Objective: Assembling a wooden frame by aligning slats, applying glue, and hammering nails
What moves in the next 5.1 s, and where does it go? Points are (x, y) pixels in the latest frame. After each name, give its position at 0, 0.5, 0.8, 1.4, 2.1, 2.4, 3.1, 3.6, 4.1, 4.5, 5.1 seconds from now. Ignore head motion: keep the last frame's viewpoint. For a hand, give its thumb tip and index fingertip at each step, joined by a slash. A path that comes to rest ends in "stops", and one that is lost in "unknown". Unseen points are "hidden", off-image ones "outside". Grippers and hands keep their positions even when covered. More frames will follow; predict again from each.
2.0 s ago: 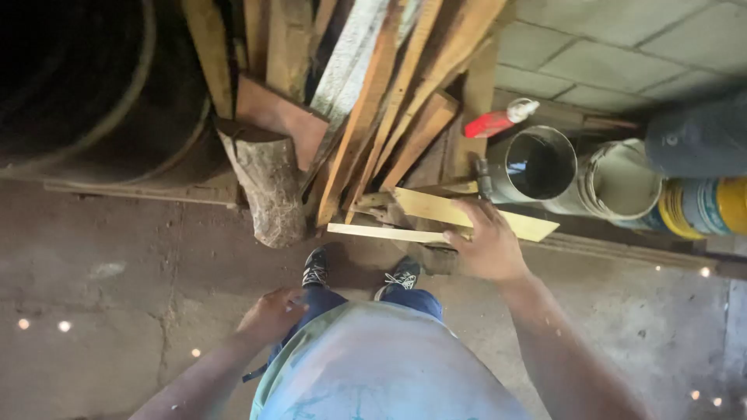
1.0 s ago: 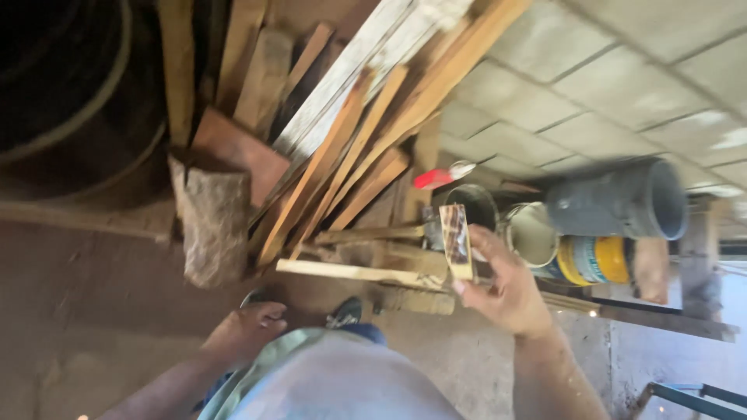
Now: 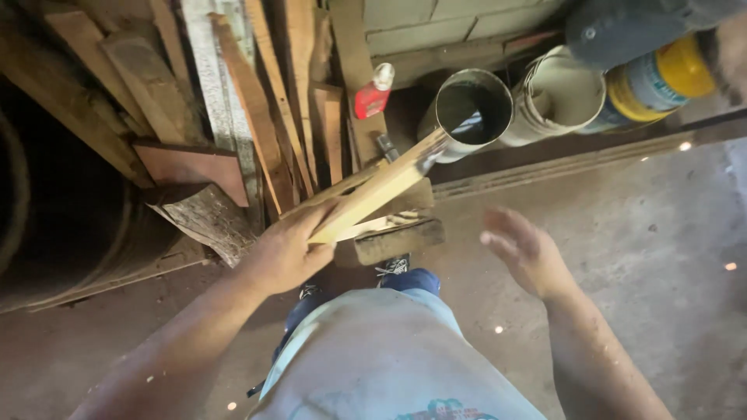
tapered pale wooden slat with angled ends: (368, 196) (344, 213) (310, 207) (309, 222) (314, 227) (314, 227) (327, 224) (328, 216) (49, 140) (131, 198) (186, 179)
left hand: (323, 249)/(336, 206) (330, 236)/(337, 194) (322, 227)/(340, 189) (338, 224)/(355, 202) (345, 222)/(356, 207) (343, 222)/(353, 209) (338, 222)/(344, 210) (314, 235)/(323, 209) (39, 115)/(83, 109) (59, 173)/(134, 172) (193, 206)/(206, 179)
right hand: (483, 234)/(490, 212) (509, 273)/(504, 256) (462, 221)/(464, 197) (421, 223)/(415, 205) (416, 226)/(415, 207) (414, 226)/(414, 206) (416, 228)/(415, 207) (441, 206)/(454, 159) (425, 224)/(415, 193) (352, 270)/(337, 234) (362, 264)/(349, 246)

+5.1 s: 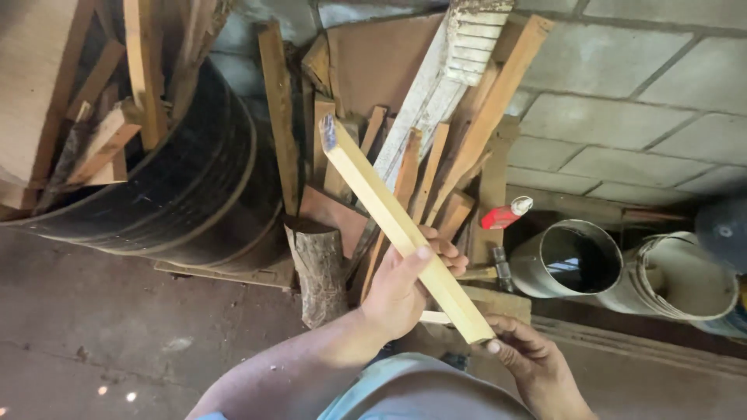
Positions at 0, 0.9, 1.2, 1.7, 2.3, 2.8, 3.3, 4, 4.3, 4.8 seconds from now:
tapered pale wooden slat with angled ends: (403, 231) (410, 253) (414, 253) (459, 238) (433, 289) (441, 295) (445, 326) (600, 348) outside outside
left hand: (429, 252)/(433, 238) (482, 314)/(487, 257) (474, 305)/(475, 261) (463, 294)/(430, 270) (425, 308)/(441, 273) (432, 316)/(457, 290) (434, 338)/(437, 329) (550, 340)/(546, 320) (506, 243)/(493, 211) (519, 227)/(512, 219)
right hand: (487, 345)/(478, 326) (529, 336)/(526, 311) (534, 330)/(528, 311) (508, 341)/(513, 312) (530, 360)/(531, 344) (531, 340)/(545, 312) (539, 366)/(540, 350) (634, 355)/(587, 330) outside outside

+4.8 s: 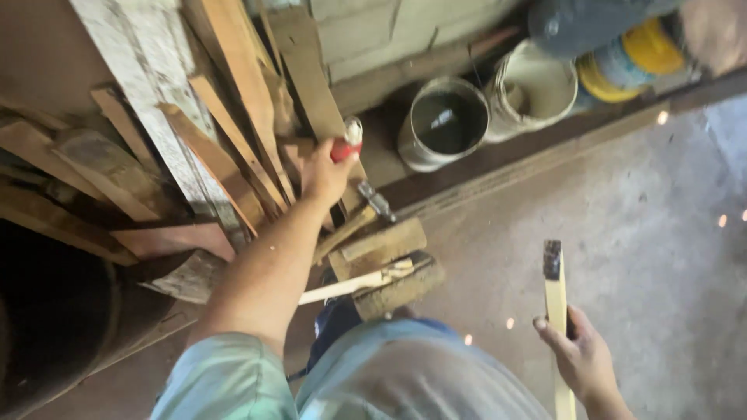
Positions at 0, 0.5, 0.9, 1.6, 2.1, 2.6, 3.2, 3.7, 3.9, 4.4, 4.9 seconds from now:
tapered pale wooden slat with angled ends: (559, 333) (522, 358) (505, 362) (511, 383) (506, 380) (510, 379) (506, 373) stops
red glue bottle with white nozzle: (345, 147) (351, 320) (352, 313) (364, 286) (368, 287) (366, 288) (357, 291) (351, 294) (355, 294) (375, 283) (361, 292)
left hand: (358, 155)/(347, 148) (360, 342)/(357, 305) (348, 341)/(351, 304) (348, 301)/(362, 275) (352, 302)/(361, 279) (350, 305)/(357, 282) (338, 305)/(347, 283) (334, 308)/(341, 289) (337, 307)/(347, 286) (356, 294)/(371, 271) (340, 303)/(349, 285)
right hand: (542, 321)/(547, 319) (504, 336)/(518, 336) (485, 341)/(504, 338) (495, 358)/(513, 357) (493, 354)/(508, 353) (493, 355)/(509, 353) (487, 350)/(503, 347) stops

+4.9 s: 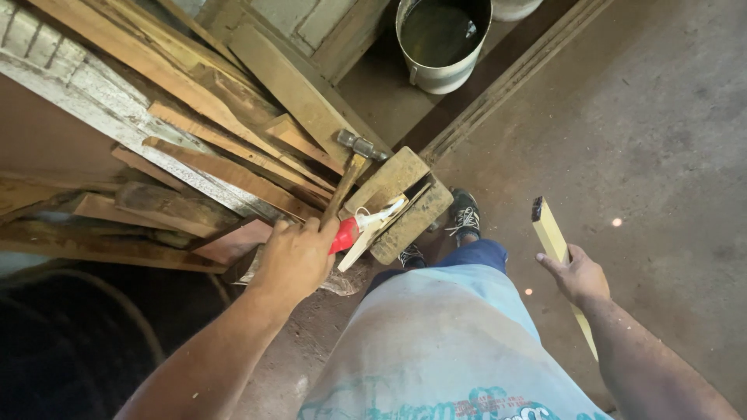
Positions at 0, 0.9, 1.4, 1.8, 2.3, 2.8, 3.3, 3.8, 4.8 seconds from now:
tapered pale wooden slat with angled ends: (564, 275) (564, 268) (568, 262) (568, 268) (569, 272) (571, 274) (574, 272) (590, 260) (611, 215)
red glue bottle with white nozzle: (345, 234) (325, 247) (336, 244) (349, 228) (357, 217) (353, 224) (330, 245) (293, 185) (312, 118)
left hand: (329, 250)/(330, 232) (315, 269)/(319, 237) (327, 263)/(329, 234) (336, 244)/(342, 218) (341, 231)/(347, 208) (335, 237)/(342, 216) (325, 263)/(325, 236) (301, 195)/(289, 178) (321, 126)/(305, 114)
right hand: (536, 256)/(562, 249) (534, 250)/(562, 242) (532, 244)/(566, 235) (536, 249)/(563, 240) (537, 253)/(566, 246) (539, 255)/(568, 248) (542, 255)/(568, 246) (557, 249)/(583, 259) (582, 225)/(621, 213)

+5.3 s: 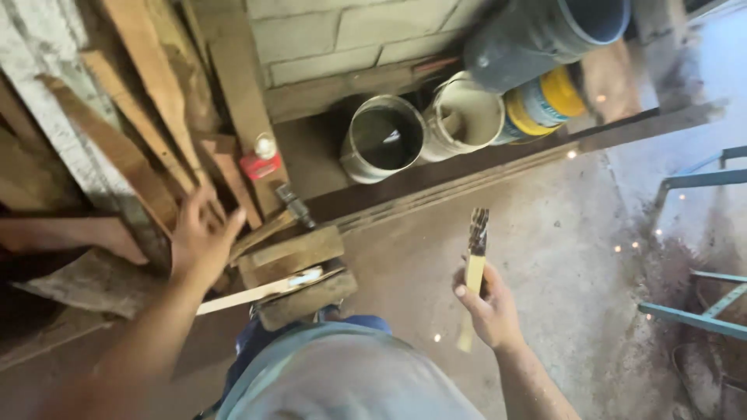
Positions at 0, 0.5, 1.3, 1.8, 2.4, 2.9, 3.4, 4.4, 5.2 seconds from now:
tapered pale wooden slat with angled ends: (473, 278) (501, 260) (191, 336) (152, 348) (193, 325) (190, 321) (184, 320) (203, 309) (196, 330)
left hand: (239, 213)/(209, 190) (397, 341)/(381, 257) (136, 373)/(147, 328) (114, 383)/(119, 387) (178, 353)/(185, 344) (176, 348)/(183, 340) (158, 356)/(171, 345) (197, 350)/(198, 344) (189, 369)/(192, 360)
right hand: (454, 285)/(458, 281) (555, 321)/(480, 246) (378, 298)/(387, 258) (310, 310)/(317, 285) (315, 287)/(312, 267) (312, 287)/(307, 268) (319, 285)/(313, 265) stops

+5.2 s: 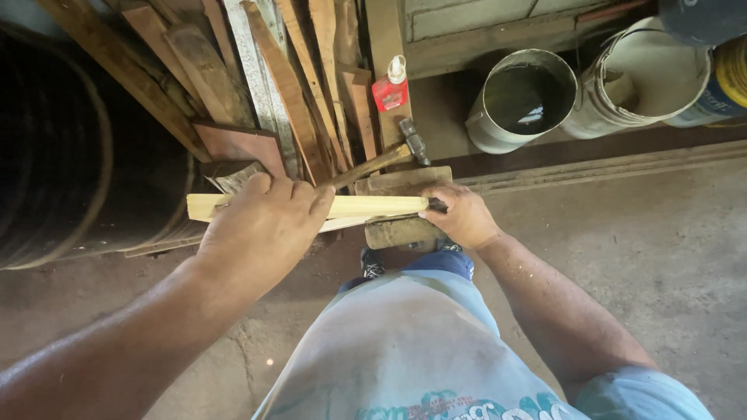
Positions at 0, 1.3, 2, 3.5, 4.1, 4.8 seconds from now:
tapered pale wooden slat with angled ends: (309, 208) (306, 213) (321, 206) stops
left hand: (298, 218)/(301, 214) (357, 213)/(386, 192) (385, 209)/(402, 191) (395, 210)/(392, 200) (392, 209)/(396, 197) (393, 204)/(395, 197)
right hand: (420, 212)/(420, 194) (418, 209)/(422, 195) (430, 212)/(430, 190) (435, 207)/(434, 200) (430, 210)/(432, 204) (431, 209)/(431, 205)

